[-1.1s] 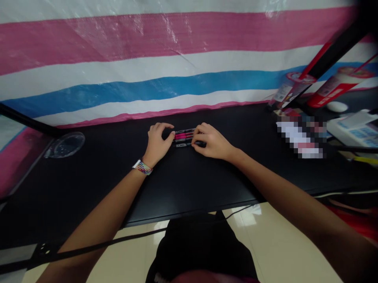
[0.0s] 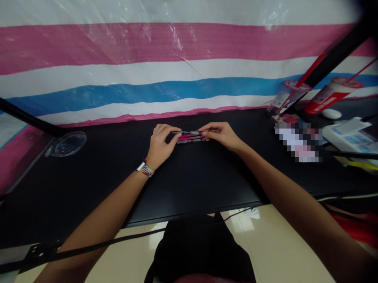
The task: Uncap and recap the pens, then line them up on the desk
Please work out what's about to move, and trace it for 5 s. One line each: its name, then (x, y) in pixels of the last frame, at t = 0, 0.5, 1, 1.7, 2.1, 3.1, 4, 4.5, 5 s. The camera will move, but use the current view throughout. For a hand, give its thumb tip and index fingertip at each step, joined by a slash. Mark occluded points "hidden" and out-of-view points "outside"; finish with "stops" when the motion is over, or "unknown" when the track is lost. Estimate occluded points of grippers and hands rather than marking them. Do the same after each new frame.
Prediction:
left hand: (180, 133)/(181, 133) (181, 135)/(182, 134) (177, 130)/(177, 138) (179, 132)/(176, 128) (176, 130)/(173, 131) (176, 130)/(176, 137) (181, 135)/(177, 131) (177, 131)/(176, 125) (179, 134)/(180, 132)
right hand: (201, 135)/(199, 132) (201, 135)/(200, 131) (199, 135)/(198, 131) (203, 130)/(202, 125) (204, 129)/(203, 124) (205, 128)/(205, 124) (202, 131)/(202, 127) stops

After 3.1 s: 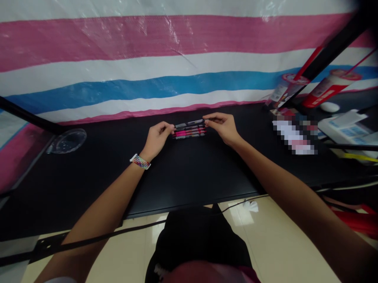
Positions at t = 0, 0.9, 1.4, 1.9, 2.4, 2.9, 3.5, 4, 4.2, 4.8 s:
left hand: (174, 125)/(174, 133) (179, 130)/(175, 126) (175, 126)/(174, 121) (177, 129)/(178, 127) (176, 127)/(177, 124) (178, 128)/(178, 125) (177, 128)/(178, 125) (177, 128)/(178, 125) (176, 126)/(176, 122) (174, 127)/(177, 126)
right hand: (203, 123)/(202, 119) (199, 126)/(199, 122) (199, 126)/(199, 122) (199, 125)/(199, 122) (209, 118)/(197, 118) (208, 116)/(198, 117) (206, 116)/(202, 116) (205, 113)/(198, 117) (201, 119)/(199, 118) (203, 124)/(196, 124)

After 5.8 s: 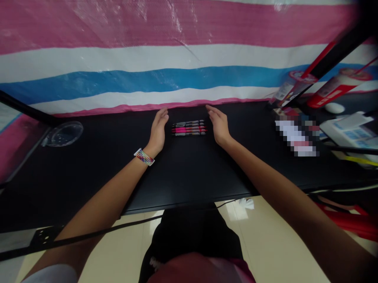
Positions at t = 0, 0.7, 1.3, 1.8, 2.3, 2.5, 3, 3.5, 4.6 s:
black gel pen: (189, 134) (189, 139) (186, 142) (185, 135) (189, 123) (188, 124) (189, 123) (187, 121) (194, 114)
left hand: (168, 113)/(169, 108) (175, 123)/(178, 118) (167, 122)/(172, 122) (184, 129)/(184, 129) (180, 125)/(180, 126) (180, 125)/(179, 127) (178, 124)/(177, 126) (177, 122)/(174, 120) (168, 116)/(166, 115)
right hand: (207, 110)/(203, 105) (201, 125)/(194, 117) (190, 143)/(187, 147) (191, 137)/(186, 137) (200, 121)/(198, 121) (199, 122)/(198, 122) (201, 121)/(200, 118) (201, 120)/(200, 117) (208, 116)/(206, 112)

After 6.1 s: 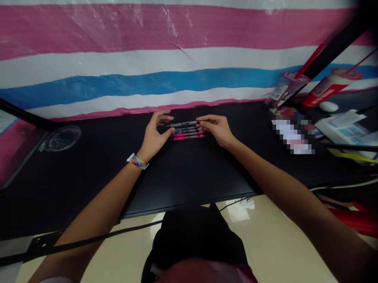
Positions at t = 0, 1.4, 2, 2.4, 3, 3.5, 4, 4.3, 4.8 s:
left hand: (177, 128)/(170, 112) (176, 125)/(175, 122) (176, 124)/(175, 122) (176, 124)/(174, 121) (171, 125)/(173, 123) (169, 127)/(173, 126) (174, 121)/(176, 116) (173, 120)/(178, 120) (170, 119)/(175, 122)
right hand: (199, 123)/(197, 120) (206, 114)/(198, 116) (207, 115)/(198, 115) (205, 113)/(198, 114) (200, 122)/(197, 121) (201, 124)/(195, 124) (200, 120)/(192, 115) (198, 123)/(191, 121) (187, 142)/(187, 142)

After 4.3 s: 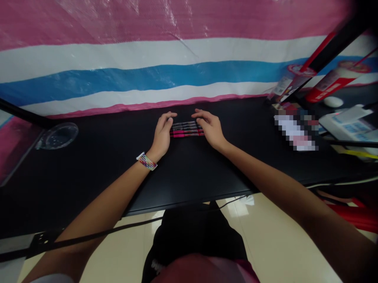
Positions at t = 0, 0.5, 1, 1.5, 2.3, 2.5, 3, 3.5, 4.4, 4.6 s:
pink gel pen: (187, 135) (184, 140) (186, 125) (187, 121) (185, 119) (185, 119) (192, 113) (188, 117) stops
left hand: (172, 117)/(177, 117) (169, 116)/(175, 119) (183, 127)/(186, 125) (177, 123)/(179, 121) (173, 117)/(173, 124) (170, 115)/(171, 131) (166, 116)/(166, 116) (171, 117)/(171, 125) (176, 121)/(171, 114) (175, 122)/(175, 119)
right hand: (198, 120)/(191, 118) (187, 140)/(186, 140) (194, 126)/(193, 126) (197, 122)/(197, 120) (200, 118)/(200, 115) (200, 117)/(200, 115) (208, 112)/(208, 109) (203, 117)/(203, 113) (199, 118)/(199, 116) (199, 118)/(199, 116)

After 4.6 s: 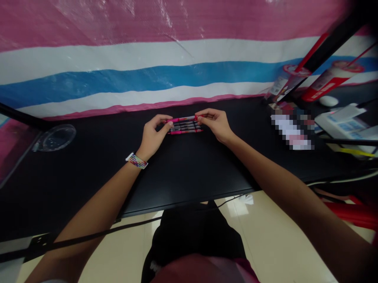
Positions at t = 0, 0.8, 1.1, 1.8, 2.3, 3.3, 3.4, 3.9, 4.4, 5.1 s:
pink gel pen: (185, 131) (185, 131) (185, 131) (185, 131) (185, 131) (185, 131) (185, 131) (185, 132) (184, 134) (182, 140)
left hand: (173, 122)/(173, 119) (172, 120)/(171, 118) (173, 122)/(172, 118) (174, 122)/(173, 118) (173, 122)/(172, 118) (168, 123)/(171, 121) (168, 123)/(171, 122) (168, 116)/(170, 110) (168, 120)/(175, 120) (172, 124)/(174, 123)
right hand: (196, 118)/(196, 116) (204, 112)/(189, 114) (203, 111)/(190, 112) (204, 107)/(192, 107) (203, 108)/(190, 108) (198, 119)/(190, 119) (198, 120)/(190, 120) (196, 117)/(190, 108) (196, 121)/(188, 115) (185, 141)/(183, 143)

